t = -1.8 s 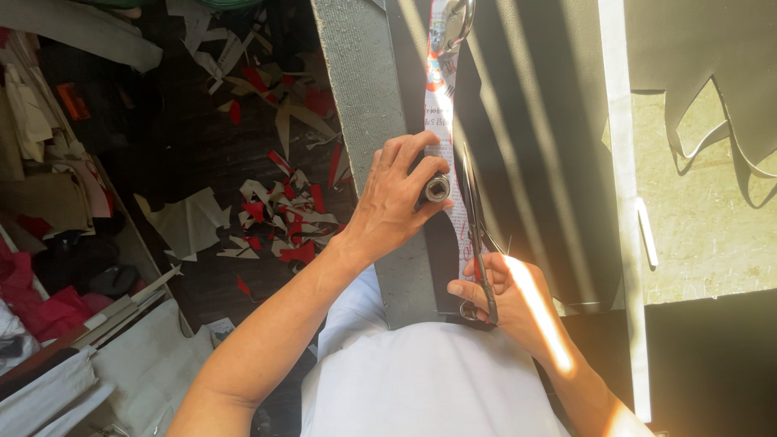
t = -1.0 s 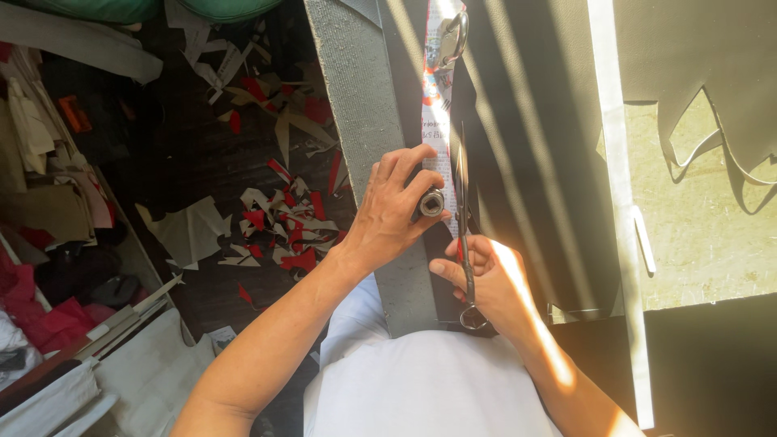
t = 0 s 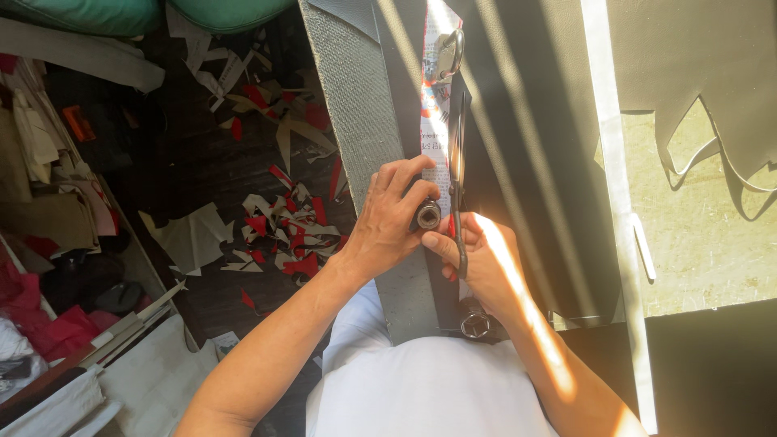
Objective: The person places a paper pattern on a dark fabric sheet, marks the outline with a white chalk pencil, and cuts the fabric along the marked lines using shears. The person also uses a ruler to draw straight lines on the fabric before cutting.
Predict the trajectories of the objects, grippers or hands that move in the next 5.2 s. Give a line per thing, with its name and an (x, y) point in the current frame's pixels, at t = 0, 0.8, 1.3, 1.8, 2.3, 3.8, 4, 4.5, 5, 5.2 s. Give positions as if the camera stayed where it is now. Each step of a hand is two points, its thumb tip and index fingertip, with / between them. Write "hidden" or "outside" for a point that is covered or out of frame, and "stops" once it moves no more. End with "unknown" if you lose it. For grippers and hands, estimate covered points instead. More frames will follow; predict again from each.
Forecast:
red-handled shears: (456, 182) (457, 165) (453, 155) (449, 143) (450, 126) (548, 72) (546, 68) (542, 58) (530, 38) (526, 31)
left hand: (438, 223)/(435, 194) (439, 224)/(430, 202) (439, 225)/(429, 198) (442, 228)/(433, 185) (440, 224)/(433, 176) (445, 221)/(428, 192) stops
right hand: (428, 238)/(434, 232) (426, 217)/(433, 218) (424, 202)/(429, 207) (422, 190)/(427, 198) (421, 173)/(425, 181) (544, 136)/(558, 118) (544, 133)/(558, 115) (542, 121)/(558, 100) (541, 106)/(554, 87) (532, 95)/(548, 78)

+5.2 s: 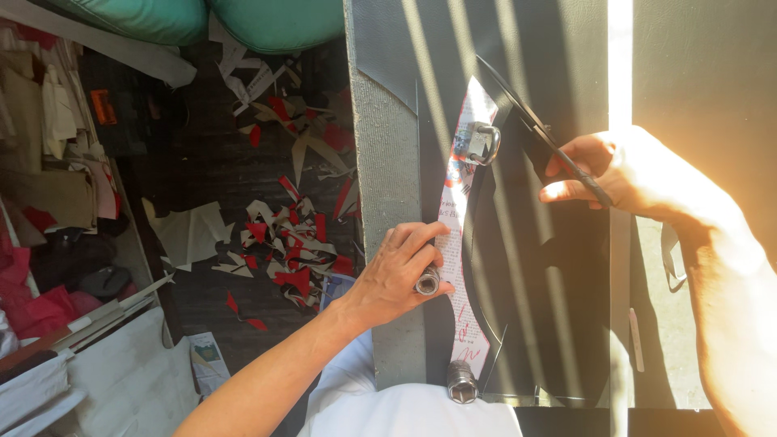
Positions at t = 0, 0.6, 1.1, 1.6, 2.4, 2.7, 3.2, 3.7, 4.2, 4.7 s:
red-handled shears: (543, 134) (535, 119) (597, 298) (532, 383) (497, 424) (485, 419) (449, 424) (444, 421) (444, 418) (446, 410)
steel socket weight: (426, 282) (428, 277) (437, 275) (457, 239) (458, 232) stops
wide steel socket weight: (461, 385) (461, 385) (461, 385) (461, 385) (487, 360) stops
curved printed paper pattern: (452, 228) (452, 226) (462, 247) (455, 226) (468, 304) stops
narrow dark fabric offcut strip: hidden hidden hidden hidden hidden (463, 342) (451, 344) (446, 344) stops
left hand: (448, 293)/(436, 263) (448, 290)/(435, 262) (434, 287)/(445, 260) (464, 253)/(454, 213) (482, 359)/(484, 326) (451, 348)/(446, 335) (452, 356)/(451, 356) (446, 355)/(447, 354) stops
right hand: (541, 193)/(556, 175) (531, 181)/(545, 159) (579, 351)/(585, 332) outside/(528, 420) outside outside outside outside outside outside

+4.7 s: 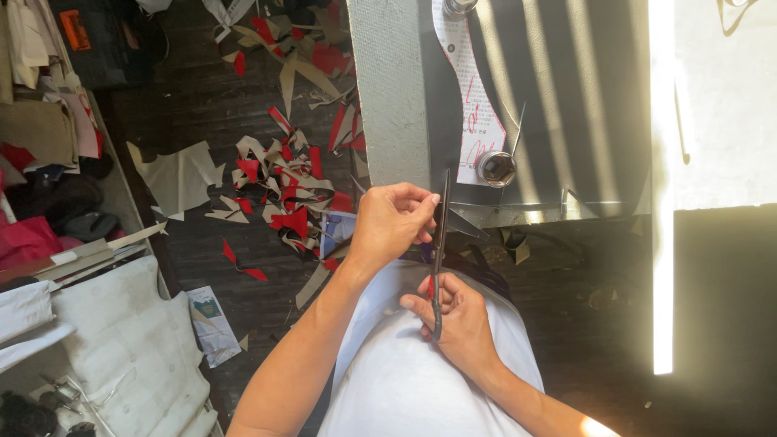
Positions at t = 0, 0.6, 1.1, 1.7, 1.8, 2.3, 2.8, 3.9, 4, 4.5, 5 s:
red-handled shears: (438, 257) (449, 239) (453, 230) (456, 216) (456, 218) (459, 214) (463, 202) (475, 179) (475, 176) (480, 166) (471, 156)
left hand: (437, 198)/(436, 203) (438, 204)/(437, 208) (438, 205)/(437, 210) (433, 205)/(432, 212) (432, 205)/(432, 212) (432, 207)/(432, 213) (430, 207)/(430, 213) (425, 210)/(425, 218) stops
right hand: (406, 303)/(420, 296) (417, 285)/(431, 277) (422, 278)/(434, 270) (427, 266)/(438, 258) (429, 265)/(441, 259) (431, 265)/(442, 259) (439, 254)/(452, 252) (464, 231)/(480, 235) (465, 230)/(482, 234) (466, 219)/(487, 220) (466, 201)/(484, 207)

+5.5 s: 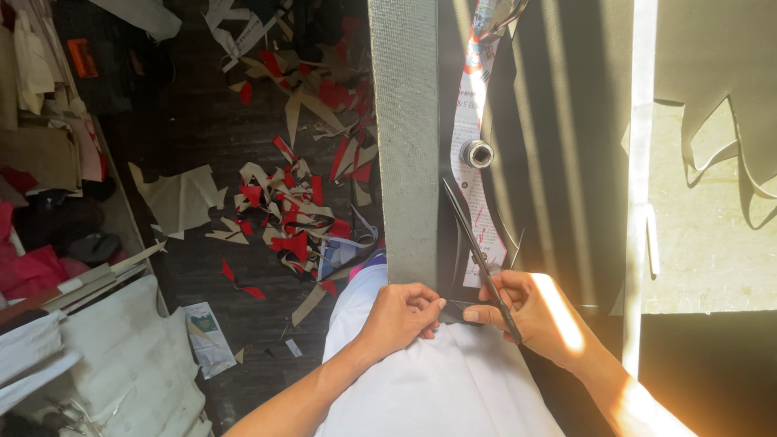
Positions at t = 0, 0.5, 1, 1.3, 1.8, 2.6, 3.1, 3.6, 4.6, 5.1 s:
red-handled shears: (478, 257) (462, 250) (463, 235) (468, 230) (474, 222) (470, 194) (468, 172) (475, 157) (481, 115) (482, 95)
narrow dark fabric offcut strip: (447, 265) (443, 260) (449, 254) (456, 252) (458, 249) (449, 281) (447, 280) (449, 273) (448, 254) (448, 244)
left hand: (442, 304)/(441, 309) (441, 305)/(439, 310) (439, 311)/(434, 318) (439, 314)/(432, 322) (435, 315)/(429, 321) (430, 319)/(424, 324) (428, 321)/(422, 327) stops
right hand: (462, 316)/(483, 310) (443, 304)/(457, 301) (436, 290)/(448, 285) (438, 285)/(450, 280) (437, 274)/(449, 271) (428, 242)/(441, 238) (426, 218)/(438, 216) (431, 202)/(443, 200) (431, 159)/(440, 163) (437, 139)/(444, 147)

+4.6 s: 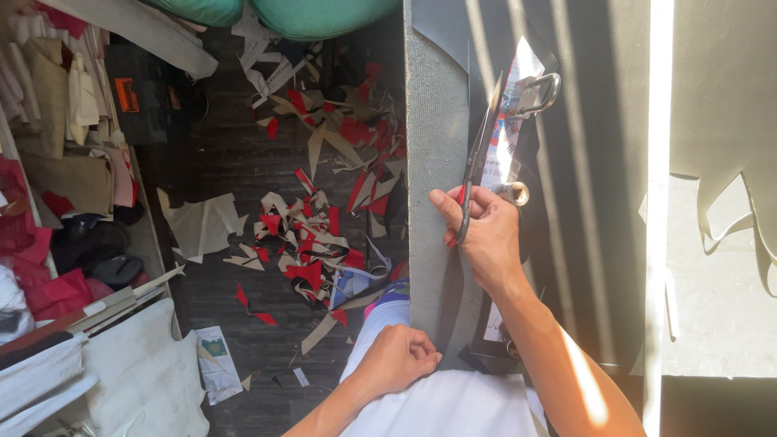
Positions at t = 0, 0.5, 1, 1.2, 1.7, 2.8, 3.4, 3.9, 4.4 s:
red-handled shears: (476, 160) (480, 145) (482, 123) (483, 116) (482, 102) outside stops
steel socket weight: (515, 194) (515, 194) (515, 194) (515, 194) (515, 194) (515, 194) (515, 194) (515, 194) outside
wide steel socket weight: (521, 338) (521, 338) (521, 338) (521, 338) (521, 338) (560, 318) (730, 249) (721, 248) (721, 248)
long-shackle padlock: (533, 95) (533, 95) (533, 95) (533, 95) (533, 95) (533, 95) (533, 95) (555, 61) (524, 62)
white chalk pencil: (671, 303) (671, 303) (671, 303) (671, 303) (671, 303) (765, 309) outside (726, 235) hidden
narrow dark fabric offcut strip: (452, 285) (455, 277) (454, 267) (456, 265) (452, 263) (469, 141) stops
left hand: (436, 358)/(431, 360) (436, 358)/(431, 359) (436, 358)/(432, 359) (437, 358)/(433, 359) (435, 358)/(430, 362) (597, 369)/(602, 342) (769, 298)/outside (595, 114)/(570, 81) (555, 63)/(551, 58)
right hand: (435, 198)/(444, 201) (440, 180)/(448, 187) (440, 161)/(446, 170) (438, 159)/(446, 167) (436, 139)/(445, 150) (750, 321)/(773, 285) outside (673, 248)/(690, 214) (697, 177)/(680, 163)

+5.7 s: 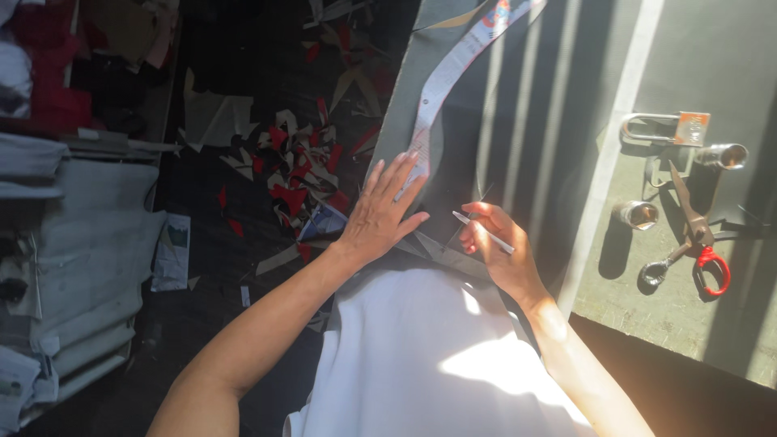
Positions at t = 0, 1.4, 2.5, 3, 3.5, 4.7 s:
white chalk pencil: (484, 233) (476, 205) (487, 164) (602, 167) stops
curved dark fabric piece with tan backing: (454, 127) (456, 132) (458, 119) (501, 201) (563, 101) (554, 93)
left hand: (425, 220)/(431, 178) (433, 226)/(447, 170) (428, 223)/(446, 162) (493, 217)/(509, 195) outside (539, 127)/(562, 64)
right hand: (475, 224)/(464, 214) (467, 206)/(459, 192) (479, 170)/(477, 156) (519, 219)/(534, 157) (549, 188)/(580, 165) (547, 199)/(559, 192)

